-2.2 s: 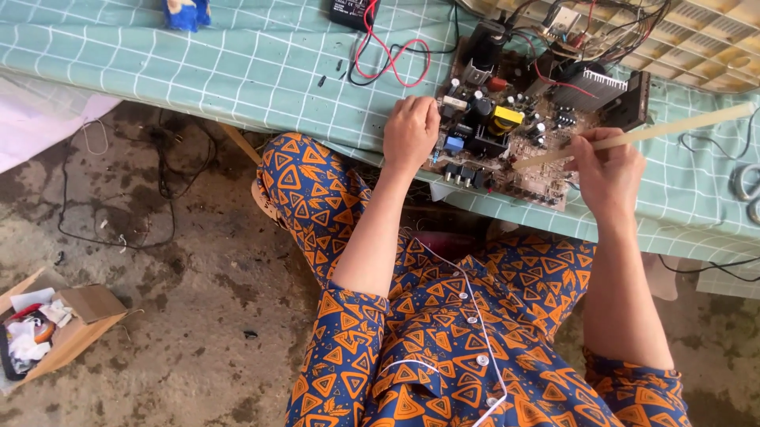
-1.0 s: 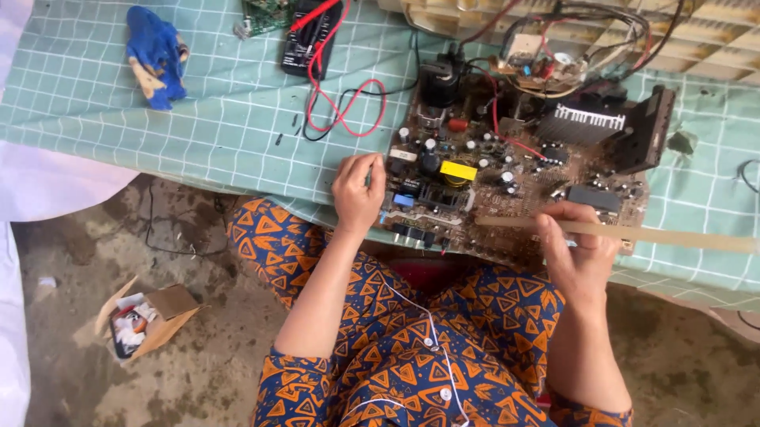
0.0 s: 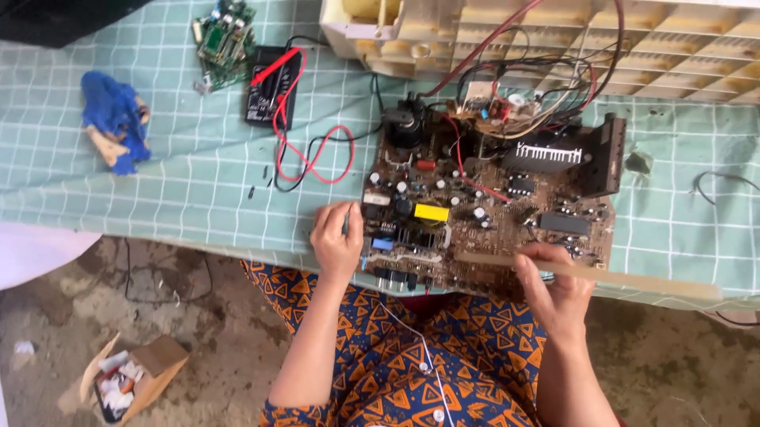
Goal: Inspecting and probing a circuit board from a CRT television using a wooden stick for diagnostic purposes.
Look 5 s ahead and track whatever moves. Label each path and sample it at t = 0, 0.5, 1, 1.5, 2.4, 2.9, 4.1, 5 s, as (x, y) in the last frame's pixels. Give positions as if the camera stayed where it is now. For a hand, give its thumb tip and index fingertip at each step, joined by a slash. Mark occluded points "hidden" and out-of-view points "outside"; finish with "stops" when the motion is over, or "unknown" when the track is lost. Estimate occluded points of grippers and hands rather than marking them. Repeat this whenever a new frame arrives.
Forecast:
long pale translucent stick: (589, 274) (593, 301) (576, 317) (577, 317) (581, 325) (582, 326) (574, 334) (563, 341)
right hand: (517, 255)/(521, 251) (524, 272)/(531, 269) (508, 278)/(512, 276) (511, 281)/(512, 273) (510, 292)/(511, 283) (512, 292)/(512, 285) (503, 305)/(502, 291) (495, 310)/(490, 298)

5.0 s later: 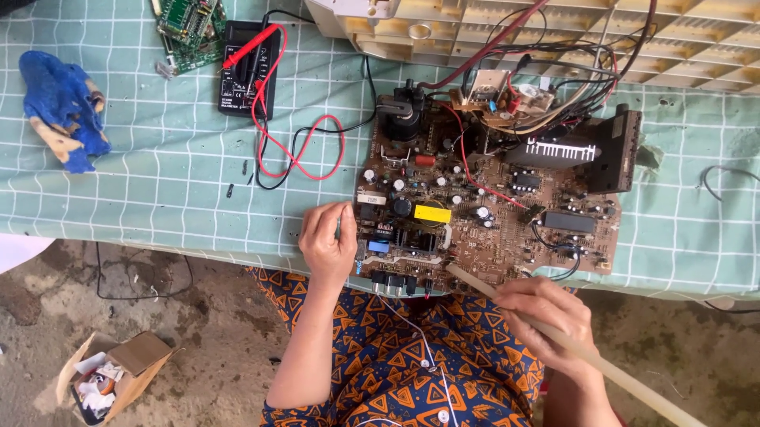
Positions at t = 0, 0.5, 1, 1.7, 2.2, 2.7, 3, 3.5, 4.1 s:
long pale translucent stick: (577, 349) (601, 343) (587, 340) (596, 332) (584, 338) (607, 334) (598, 330) (586, 341) (593, 335)
right hand: (504, 315)/(499, 304) (513, 310)/(511, 298) (505, 305)/(506, 293) (514, 298)/(520, 287) (507, 289)/(516, 288) (527, 286)/(530, 298) (522, 283)/(527, 289) (500, 293)/(511, 291) (514, 293)/(521, 283)

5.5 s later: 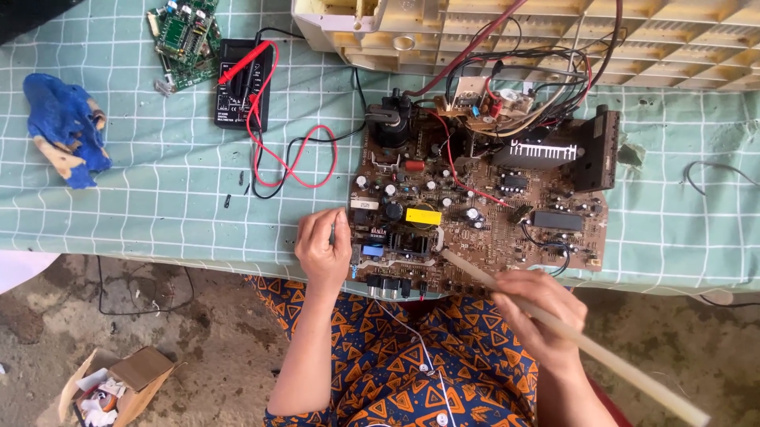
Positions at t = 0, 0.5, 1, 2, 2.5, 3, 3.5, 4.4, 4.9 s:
long pale translucent stick: (575, 337) (540, 340) (539, 333) (605, 319) (572, 333) (571, 333) (580, 325) (592, 318) (597, 310)
right hand: (495, 296)/(499, 288) (470, 292)/(474, 282) (470, 278)/(478, 276) (537, 264)/(542, 261) (513, 278)/(521, 275) (509, 274)/(519, 268) (519, 265)/(529, 259) (528, 272)/(538, 260) (531, 268)/(538, 260)

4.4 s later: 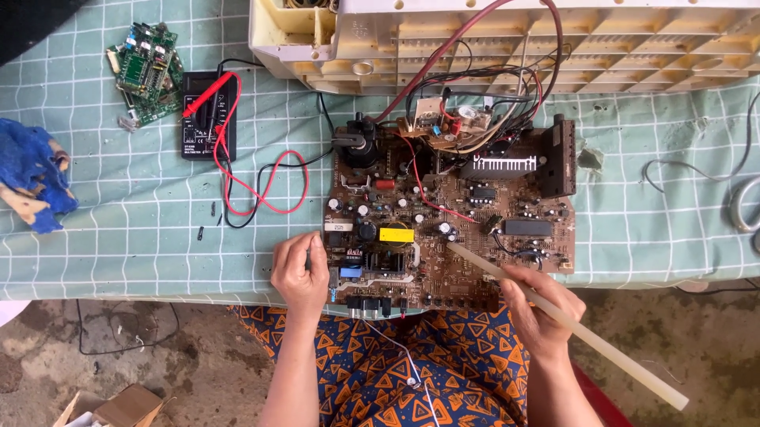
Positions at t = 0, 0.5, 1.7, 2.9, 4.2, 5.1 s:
long pale translucent stick: (566, 321) (570, 313) (561, 338) (556, 312) (558, 327) (578, 325)
right hand: (503, 280)/(511, 267) (505, 277)/(511, 268) (499, 308)/(493, 295) (494, 272)/(499, 267) (498, 280)/(505, 271) (509, 280)/(512, 276)

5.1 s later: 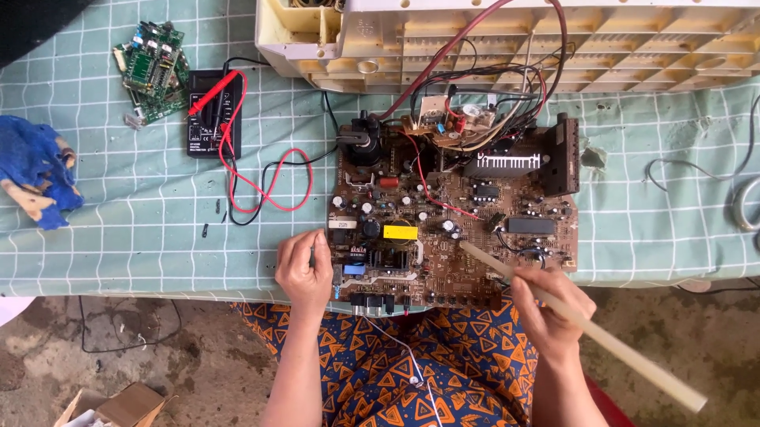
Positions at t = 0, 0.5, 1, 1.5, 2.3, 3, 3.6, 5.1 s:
long pale translucent stick: (582, 321) (563, 333) (582, 294) (581, 287) (578, 303) (613, 300) (589, 284) (558, 307)
right hand: (513, 277)/(516, 273) (501, 277)/(505, 273) (510, 259)/(516, 257) (506, 257)/(513, 255) (522, 283)/(531, 269) (557, 278)/(567, 270) (537, 266)/(547, 254) (520, 268)/(529, 260)

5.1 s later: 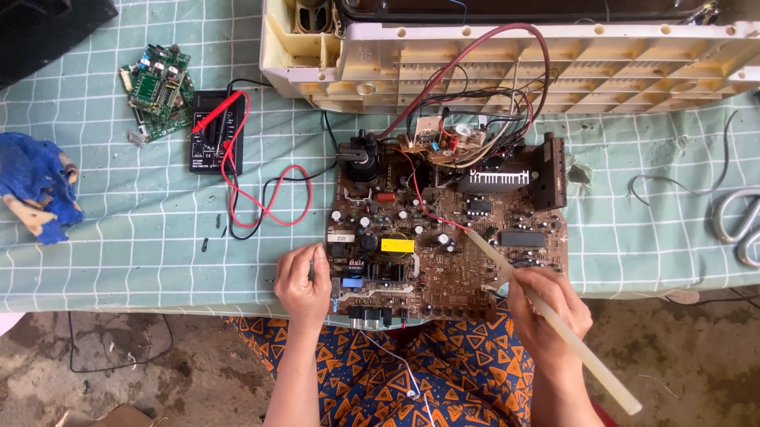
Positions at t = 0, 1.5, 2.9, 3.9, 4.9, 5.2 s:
long pale translucent stick: (551, 317) (583, 299) (578, 338) (576, 331) (532, 342) (501, 341)
left hand: (319, 249)/(317, 245) (318, 250)/(319, 246) (437, 307)/(432, 306) (391, 306)/(391, 304) (387, 316)/(374, 305) (390, 320)/(379, 306)
right hand: (513, 279)/(522, 271) (532, 271)/(536, 265) (555, 326)/(552, 320) (555, 319)/(554, 316) (483, 332)/(486, 320) (456, 324)/(458, 319)

